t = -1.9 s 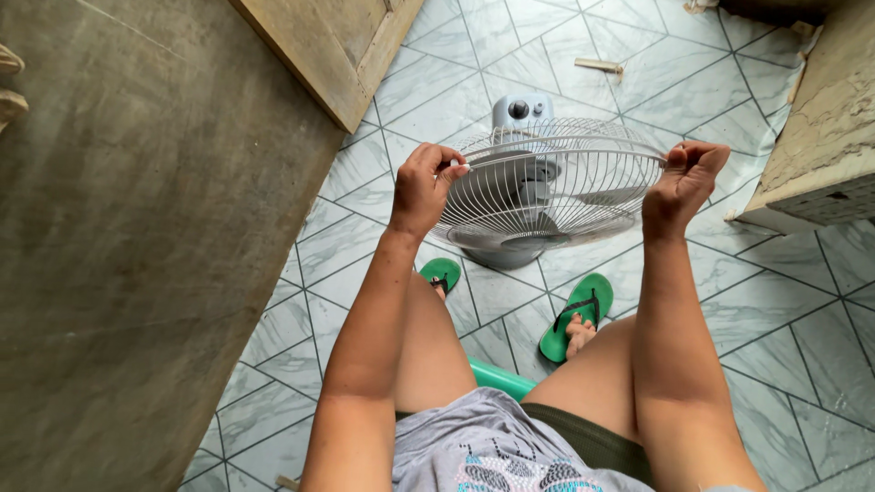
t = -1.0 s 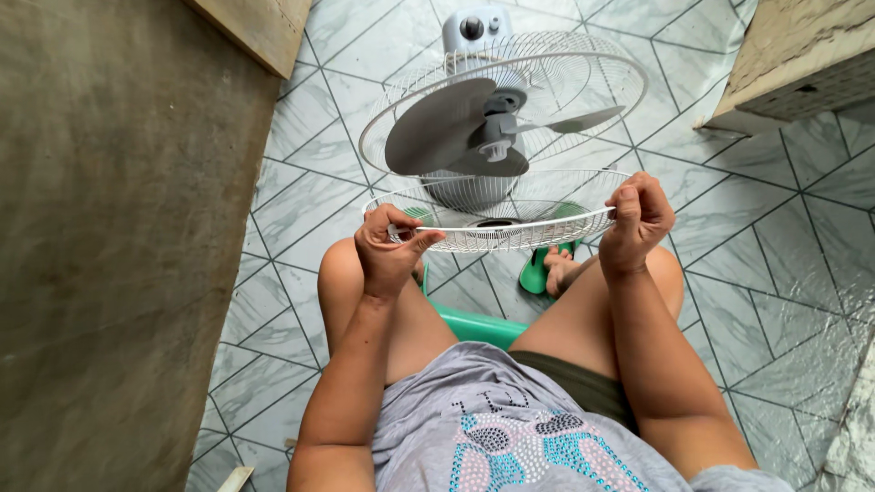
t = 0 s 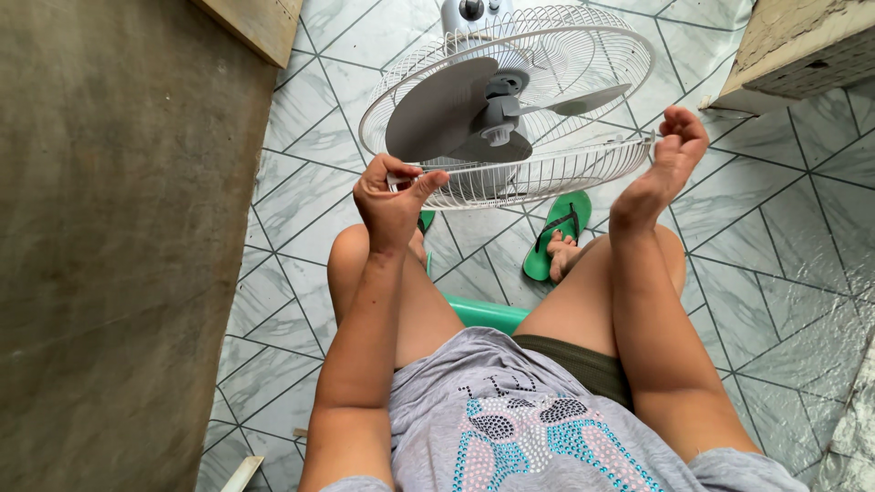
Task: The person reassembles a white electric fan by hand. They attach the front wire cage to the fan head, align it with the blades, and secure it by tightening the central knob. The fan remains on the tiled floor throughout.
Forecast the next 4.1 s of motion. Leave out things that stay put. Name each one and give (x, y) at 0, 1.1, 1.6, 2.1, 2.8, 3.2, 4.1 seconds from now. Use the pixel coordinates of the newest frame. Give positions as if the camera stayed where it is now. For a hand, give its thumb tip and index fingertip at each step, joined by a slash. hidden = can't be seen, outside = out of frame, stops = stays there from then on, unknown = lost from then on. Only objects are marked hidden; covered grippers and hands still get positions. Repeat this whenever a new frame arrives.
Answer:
white wire front fan cage: (520, 175) (508, 143) (506, 139) (511, 143) (506, 140) (499, 142) (507, 142)
left hand: (444, 171)/(414, 176) (424, 96)/(397, 116) (421, 92)/(397, 108) (414, 101)/(405, 97) (419, 100)/(421, 85) (448, 97)/(442, 88) (449, 95)/(438, 91)
right hand: (677, 138)/(679, 111) (648, 80)/(661, 58) (641, 44)/(637, 42) (646, 42)/(645, 39) (653, 38)/(650, 37) (655, 39)/(650, 37) (650, 42)/(644, 40)

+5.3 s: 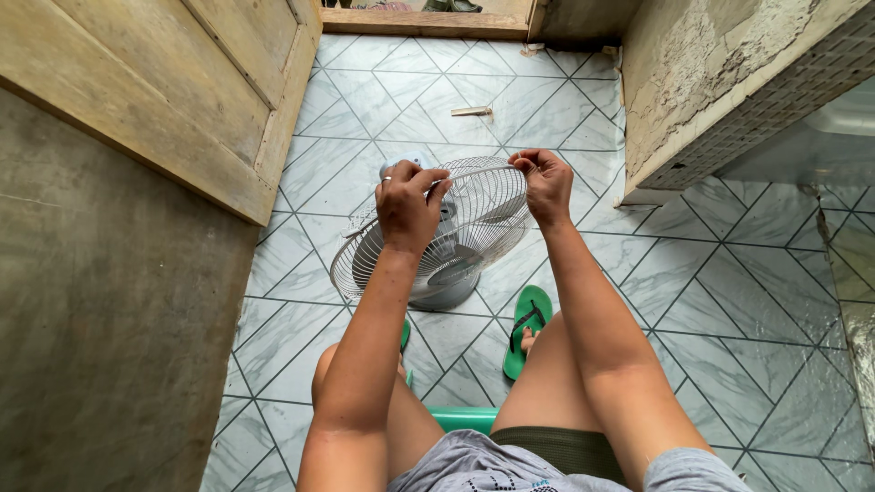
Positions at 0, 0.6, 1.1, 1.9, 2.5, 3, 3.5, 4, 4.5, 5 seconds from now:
white wire front fan cage: (437, 238) (438, 236) (437, 236) (437, 237) (439, 233) (436, 236) (442, 238) (431, 251) stops
left hand: (449, 183)/(443, 179) (452, 178)/(441, 183) (480, 205)/(447, 169) (462, 242)/(454, 158) (370, 249)/(326, 250) (337, 322)/(356, 308) (382, 319)/(408, 291) (393, 305)/(414, 280) (393, 300)/(410, 281) (403, 289)/(419, 280)
right hand: (517, 157)/(514, 156) (519, 158)/(518, 156) (520, 157)/(517, 159) (519, 158)/(518, 159) (528, 149)/(523, 153) (516, 146)/(516, 150) (509, 153)/(512, 158) (506, 167)/(508, 167) (503, 179)/(500, 166) (510, 170)/(507, 165)

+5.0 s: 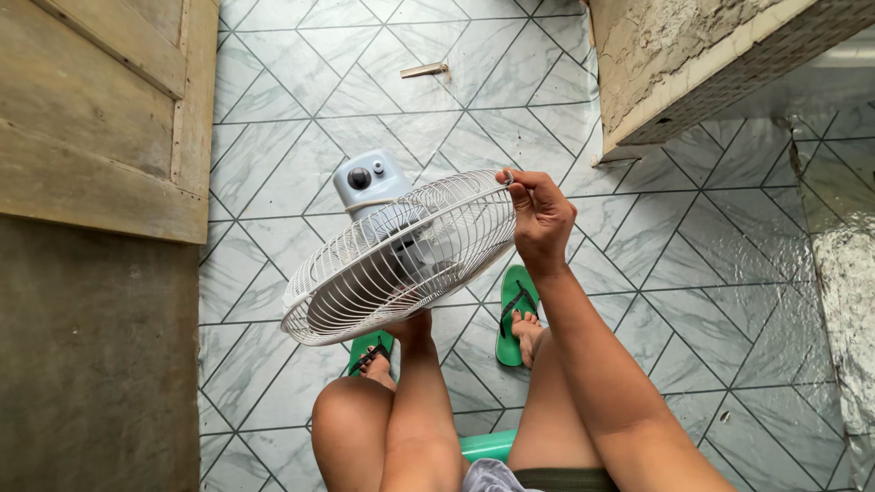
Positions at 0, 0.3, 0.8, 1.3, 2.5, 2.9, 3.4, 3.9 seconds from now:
white wire front fan cage: (405, 268) (404, 268) (402, 268) (401, 268) (408, 267) (418, 260) (415, 269) (417, 299)
left hand: (379, 297)/(396, 281) (384, 296)/(397, 286) (378, 297)/(389, 284) (371, 307)/(387, 287) (373, 299)/(384, 280) (369, 297)/(379, 281) (275, 311)/(276, 297) (313, 320)/(302, 312)
right hand: (513, 181)/(509, 174) (509, 186)/(512, 165) (507, 186)/(505, 172) (508, 183)/(500, 172) (514, 198)/(508, 180) (520, 177)/(517, 180) (499, 157)/(499, 159) (341, 293)/(342, 278)

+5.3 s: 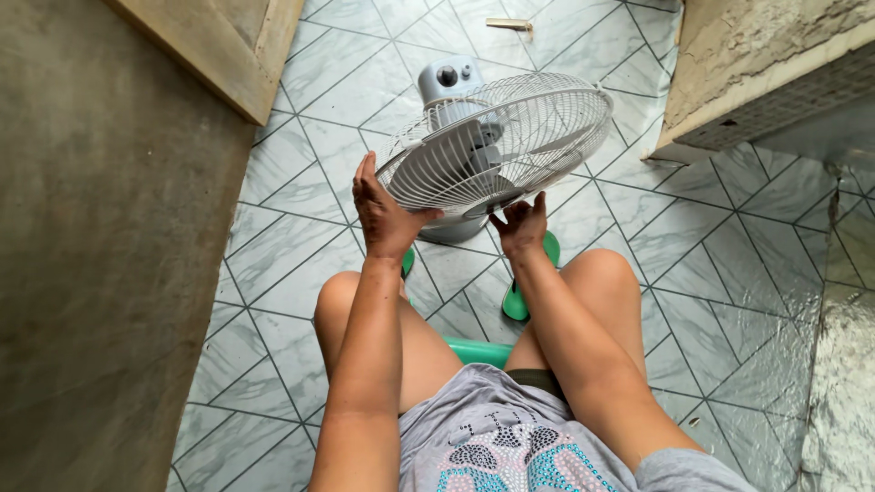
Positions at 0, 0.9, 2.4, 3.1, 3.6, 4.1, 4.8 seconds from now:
white wire front fan cage: (495, 157) (468, 174) (480, 176) (482, 184) (491, 174) (488, 178) (436, 193)
left hand: (442, 212)/(372, 154) (402, 196)/(336, 177) (344, 197)/(366, 204) (328, 191)/(345, 198) (412, 84)/(424, 108) (423, 77)/(427, 121) (503, 249)/(509, 242)
right hand: (543, 195)/(523, 211) (399, 170)/(393, 139) (393, 168)/(397, 157) (406, 133)/(415, 102) (609, 169)/(592, 166) (596, 174)/(560, 169) (578, 186)/(542, 174)

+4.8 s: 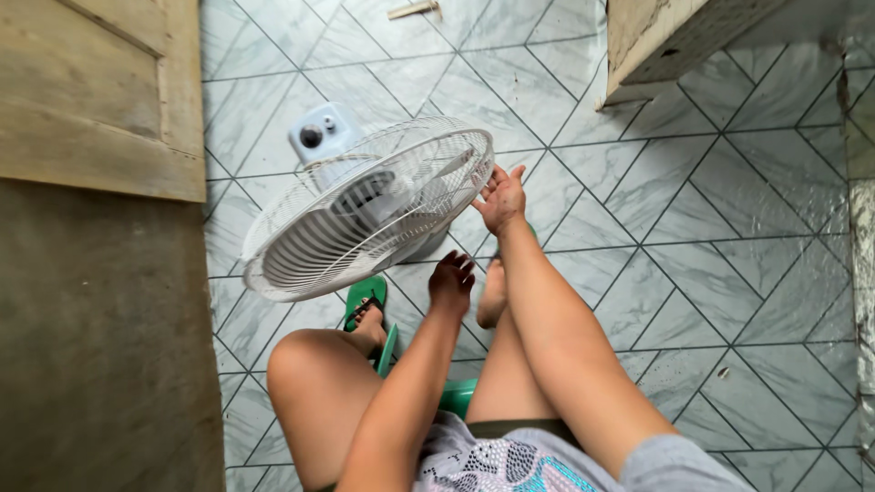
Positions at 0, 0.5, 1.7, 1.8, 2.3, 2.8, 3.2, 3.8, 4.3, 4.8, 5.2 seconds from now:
white wire front fan cage: (375, 221) (368, 253) (355, 270) (353, 268) (348, 262) (356, 268) (371, 273) (378, 268) (360, 261) (374, 266) (377, 272)
left hand: (457, 264)/(462, 254) (409, 252)/(431, 229) (411, 246)/(429, 233) (412, 246)/(430, 234) (414, 244)/(429, 235) (417, 244)/(427, 237) (424, 259)/(431, 257) (528, 269)/(529, 260) (522, 236)/(520, 231) (524, 256)/(503, 221) (536, 265)/(494, 243)
right hand: (523, 166)/(483, 161) (512, 167)/(490, 170) (504, 201)/(491, 190) (502, 205)/(492, 188) (495, 203)/(492, 186) (499, 205)/(491, 186) (514, 205)/(494, 197) (502, 236)/(485, 233) (493, 240)/(481, 226) (511, 235)/(483, 224) (522, 244)/(474, 246)

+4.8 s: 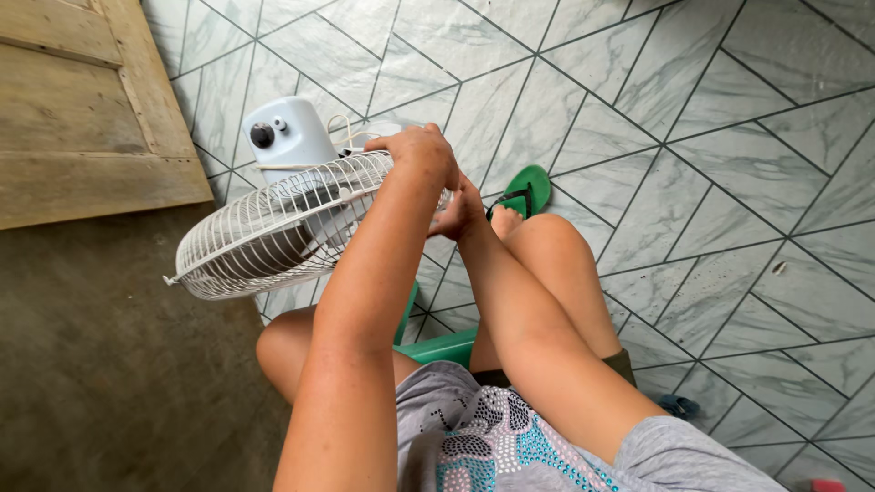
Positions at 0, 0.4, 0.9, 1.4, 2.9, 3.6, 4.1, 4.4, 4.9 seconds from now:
white wire front fan cage: (312, 239) (315, 245) (312, 251) (306, 248) (343, 230) (274, 298) (316, 233) (284, 234) (324, 189)
left hand: (457, 191)/(434, 155) (465, 201)/(428, 184) (462, 189)/(452, 171) (449, 186)/(444, 177) (477, 135)/(476, 126) (240, 317)/(226, 322) (288, 271)/(285, 264) (296, 262)/(292, 253) (315, 244)/(313, 230)
right hand: (455, 166)/(431, 159) (473, 171)/(432, 184) (462, 181)/(454, 176) (461, 179)/(446, 172) (453, 168)/(448, 159) (276, 259)/(264, 239) (207, 362)/(202, 361) (251, 292)/(251, 282) (270, 270)/(268, 262)

